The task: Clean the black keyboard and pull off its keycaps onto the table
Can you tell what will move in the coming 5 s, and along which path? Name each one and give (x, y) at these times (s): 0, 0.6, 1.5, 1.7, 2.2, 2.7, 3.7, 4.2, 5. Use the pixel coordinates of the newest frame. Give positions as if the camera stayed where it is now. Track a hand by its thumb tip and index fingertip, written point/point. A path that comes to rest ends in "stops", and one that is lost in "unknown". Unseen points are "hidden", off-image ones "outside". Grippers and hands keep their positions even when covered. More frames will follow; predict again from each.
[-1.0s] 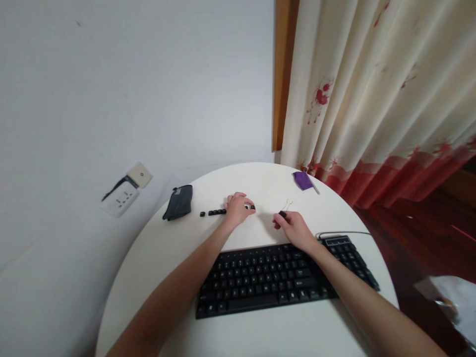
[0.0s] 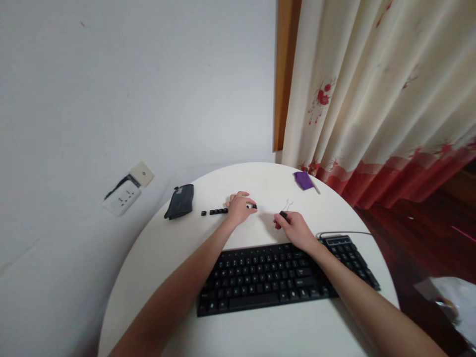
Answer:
black keyboard: (286, 273) (286, 273) (272, 271) stops
wire keycap puller with black handle: (283, 215) (288, 210) (282, 218) (280, 224) (274, 235) (273, 224) (276, 220) (285, 212) (288, 211)
black keycap: hidden hidden hidden hidden hidden (273, 244) (274, 237) (261, 201) (260, 207)
left hand: (256, 210)/(255, 206) (248, 200)/(255, 195) (273, 288)/(272, 240) (275, 252)/(276, 242) (275, 248)/(271, 250) (275, 248)/(273, 248) (273, 240)/(277, 236) (263, 205)/(264, 201) (262, 211)/(262, 208)
right hand: (275, 215)/(275, 226) (282, 208)/(279, 218) (276, 219)/(274, 225) (272, 227)/(273, 234) (268, 239)/(273, 245) (268, 226)/(273, 236) (271, 221)/(275, 231) (278, 211)/(277, 224) (281, 209)/(278, 222)

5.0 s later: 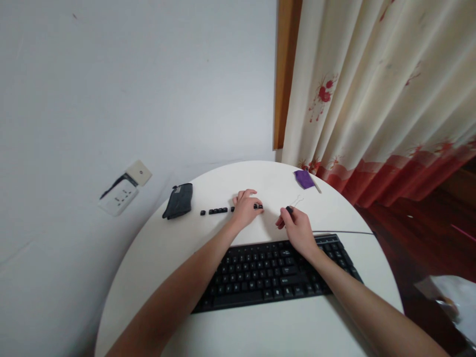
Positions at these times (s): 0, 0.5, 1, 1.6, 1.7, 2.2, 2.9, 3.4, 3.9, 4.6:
wire keycap puller with black handle: (289, 210) (287, 211) (287, 211) (286, 211) (286, 211) (286, 211) (290, 214) (284, 233) (280, 225) (290, 206)
black keycap: hidden hidden hidden hidden hidden hidden hidden hidden (281, 242) (279, 218)
left hand: (262, 210)/(261, 207) (261, 209)/(260, 205) (260, 209)/(259, 206) (255, 211)/(254, 204) (255, 210)/(254, 204) (255, 209)/(255, 206) (257, 195)/(263, 195) (270, 215)/(277, 217) (270, 218)/(278, 219) (281, 223)/(281, 214)
right hand: (281, 208)/(279, 222) (280, 209)/(278, 223) (280, 210)/(278, 224) (279, 210)/(278, 224) (279, 210)/(278, 224) (278, 210)/(278, 224) (283, 217)/(284, 226) (278, 240)/(284, 243) (275, 229)/(280, 238) (285, 205)/(284, 213)

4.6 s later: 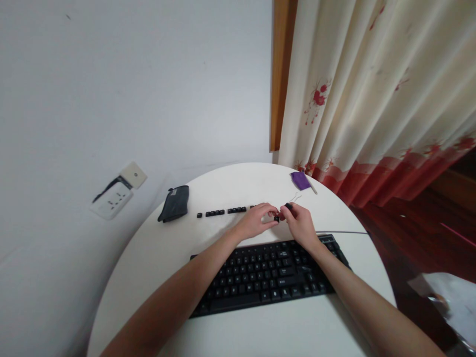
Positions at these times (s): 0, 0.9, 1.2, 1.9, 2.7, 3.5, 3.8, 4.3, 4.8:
wire keycap puller with black handle: (287, 207) (289, 207) (291, 206) (291, 206) (289, 207) (293, 204) (286, 222) (284, 228) (286, 238)
black keycap: (277, 219) (278, 217) (265, 202) (262, 208) stops
left hand: (279, 224)/(279, 216) (279, 219)/(280, 215) (266, 205)/(266, 201) (263, 211)/(262, 208) (262, 210)/(261, 208) (254, 194)/(260, 193) (266, 206)/(272, 208) stops
right hand: (282, 206)/(281, 214) (284, 205)/(283, 217) (285, 204)/(283, 214) (285, 204)/(283, 215) (282, 206)/(281, 217) (287, 205)/(286, 211) (280, 226)/(281, 233) (278, 234)/(284, 242) (281, 244)/(292, 250)

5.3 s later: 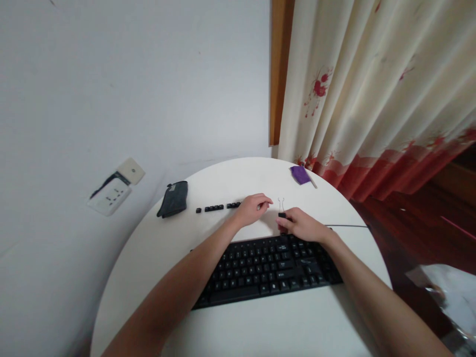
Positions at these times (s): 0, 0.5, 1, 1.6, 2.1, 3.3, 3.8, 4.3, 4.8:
wire keycap puller with black handle: (282, 216) (294, 198) (288, 202) (289, 202) (289, 202) (290, 201) (290, 202) (291, 200) (296, 203)
black keycap: (283, 234) (282, 211) (277, 211) (278, 210) (279, 213) (265, 200) (265, 200) (265, 200) hidden
left hand: (267, 204)/(273, 206) (277, 210)/(278, 205) (278, 217)/(277, 212) (279, 213)/(281, 213) (279, 215)/(283, 213) (267, 205)/(267, 201) (266, 203)/(266, 199) (267, 206)/(266, 199) (265, 199)/(270, 199)
right hand: (276, 222)/(281, 234) (286, 196)/(283, 206) (281, 201)/(279, 210) (281, 200)/(279, 210) (281, 201)/(281, 212) (283, 199)/(280, 209) (283, 200)/(280, 210) (284, 198)/(281, 209) (288, 206)/(285, 210)

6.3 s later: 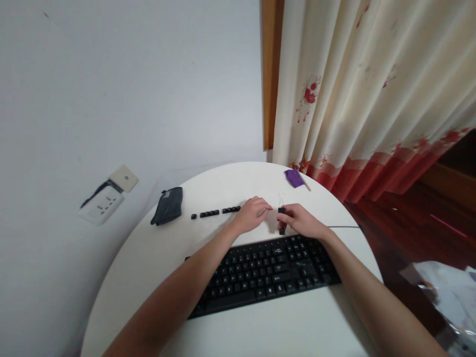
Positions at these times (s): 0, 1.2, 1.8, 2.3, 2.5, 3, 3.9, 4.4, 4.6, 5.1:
wire keycap puller with black handle: (282, 212) (284, 204) (302, 194) (299, 195) (299, 195) (297, 195) (296, 196) (297, 197) (297, 195) (293, 217)
black keycap: (282, 231) (274, 215) (271, 205) stops
left hand: (267, 210)/(273, 212) (276, 219)/(278, 214) (273, 209)/(272, 205) (269, 209)/(267, 206) (268, 206)/(268, 205) (269, 209)/(268, 206) (268, 208)/(266, 205) (269, 206)/(269, 201) (270, 203)/(277, 203) (270, 205)/(278, 208)
right hand: (276, 215)/(279, 225) (278, 205)/(276, 212) (296, 190)/(290, 198) (292, 191)/(288, 200) (292, 192)/(287, 201) (291, 193)/(286, 202) (290, 194)/(286, 202) (291, 194)/(286, 200) (289, 195)/(286, 200) (288, 225)/(289, 230)

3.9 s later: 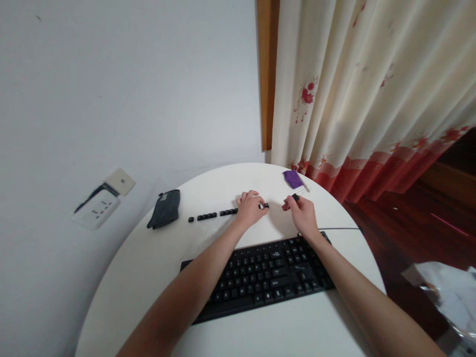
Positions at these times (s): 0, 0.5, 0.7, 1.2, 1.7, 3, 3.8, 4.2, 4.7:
wire keycap puller with black handle: (295, 197) (296, 198) (295, 197) (291, 220) (293, 232) (293, 198) stops
black keycap: hidden hidden hidden hidden hidden (281, 211) (281, 207) (273, 205) (272, 204)
left hand: (266, 209)/(264, 207) (267, 208)/(268, 203) (269, 205)/(276, 205) (269, 207)/(277, 210) (269, 208)/(278, 211) (282, 215)/(284, 202) (282, 212)/(282, 207) (273, 208)/(275, 206) (273, 207)/(272, 205)
right hand: (288, 196)/(284, 204) (289, 196)/(285, 202) (287, 197)/(284, 202) (286, 228)/(287, 233) (290, 242)/(290, 245) (286, 200)/(286, 205) stops

